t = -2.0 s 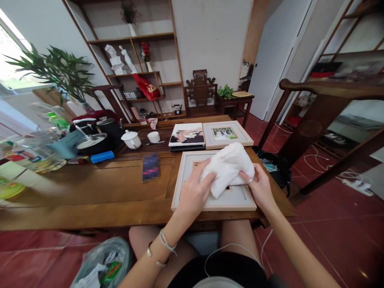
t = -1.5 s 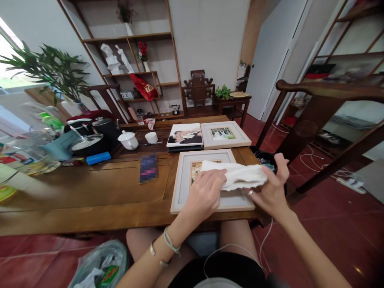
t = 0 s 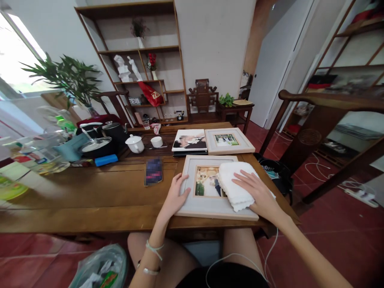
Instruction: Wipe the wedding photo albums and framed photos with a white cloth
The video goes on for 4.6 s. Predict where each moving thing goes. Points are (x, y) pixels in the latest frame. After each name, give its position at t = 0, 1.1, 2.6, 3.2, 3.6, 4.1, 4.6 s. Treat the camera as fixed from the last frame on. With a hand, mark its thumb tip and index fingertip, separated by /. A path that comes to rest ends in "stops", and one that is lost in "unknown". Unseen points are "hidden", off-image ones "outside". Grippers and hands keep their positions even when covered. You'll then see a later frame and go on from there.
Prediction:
white cloth: (240, 184) (241, 182) (233, 158) (242, 191) (229, 157) (235, 195) (223, 156)
right hand: (244, 194)/(232, 180) (243, 191)/(235, 177) (231, 168)/(223, 155) (244, 207)/(225, 186) (228, 165)/(219, 153) (237, 210)/(215, 193) (227, 168)/(215, 154)

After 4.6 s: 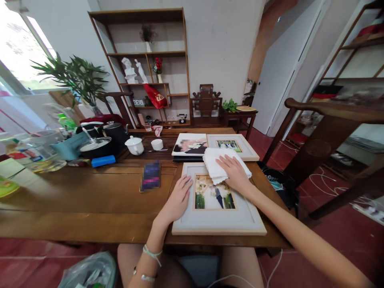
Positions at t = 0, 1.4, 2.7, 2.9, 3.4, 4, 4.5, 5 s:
white cloth: (225, 165) (243, 216) (227, 208) (224, 200) (215, 169) (211, 230) (199, 166) (225, 169)
right hand: (229, 177)/(217, 162) (251, 236)/(224, 209) (235, 229)/(213, 201) (228, 218)/(211, 193) (214, 180)/(207, 168) (211, 250)/(193, 225) (205, 171)/(193, 159) (231, 180)/(213, 170)

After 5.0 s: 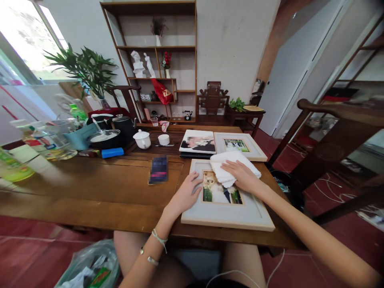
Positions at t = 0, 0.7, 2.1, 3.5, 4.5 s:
white cloth: (233, 167) (243, 183) (241, 174) (242, 201) (246, 205)
right hand: (238, 178)/(221, 168) (247, 198)/(227, 181) (240, 185)/(229, 170) (252, 223)/(228, 199) (252, 220)/(233, 203)

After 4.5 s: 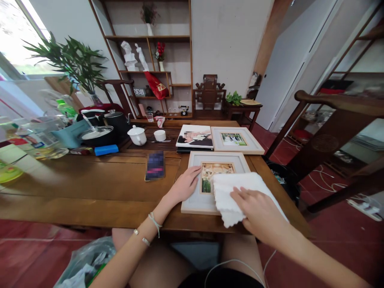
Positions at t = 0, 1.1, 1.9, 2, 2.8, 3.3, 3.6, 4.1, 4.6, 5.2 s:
white cloth: (244, 198) (245, 201) (235, 176) (236, 190) (230, 156) (233, 204) (234, 187) (232, 160) (236, 212) (231, 157)
right hand: (249, 211)/(231, 196) (248, 217)/(226, 190) (236, 187)/(222, 172) (238, 205)/(221, 185) (227, 167)/(219, 153) (232, 224)/(215, 196) (235, 205)/(217, 182) (231, 172)/(220, 158) (242, 234)/(217, 201) (229, 168)/(221, 153)

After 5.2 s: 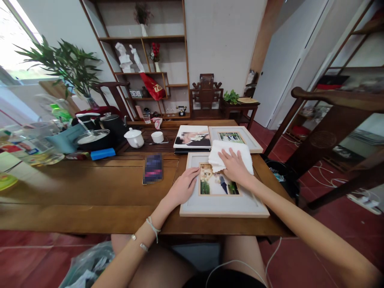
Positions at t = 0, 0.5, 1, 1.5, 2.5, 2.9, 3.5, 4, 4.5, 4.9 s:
white cloth: (230, 157) (234, 199) (216, 196) (220, 201) (223, 160) (242, 185) (235, 152) (232, 187) (230, 154) (232, 181)
right hand: (228, 168)/(219, 153) (238, 215)/(216, 193) (198, 208)/(198, 188) (231, 219)/(208, 196) (231, 170)/(210, 165) (242, 200)/(224, 183) (233, 164)/(225, 150) (230, 203)/(214, 186) (229, 167)/(218, 152) (237, 195)/(219, 179)

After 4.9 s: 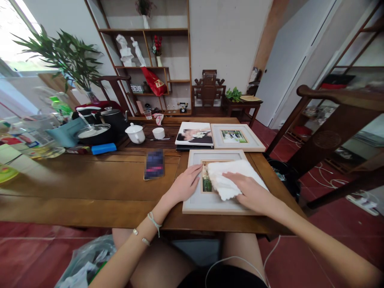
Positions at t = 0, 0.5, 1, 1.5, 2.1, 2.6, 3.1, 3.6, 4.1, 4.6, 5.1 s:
white cloth: (234, 178) (233, 157) (232, 175) (232, 174) (234, 180) (234, 180) (227, 166) (229, 196) (222, 155) (218, 202) (231, 166)
right hand: (239, 192)/(221, 176) (243, 167)/(227, 152) (240, 184)/(226, 172) (236, 190)/(219, 169) (235, 197)/(219, 177) (238, 197)/(219, 174) (226, 181)/(216, 164) (230, 217)/(211, 190) (224, 167)/(210, 151) (213, 223)/(197, 197) (234, 177)/(216, 161)

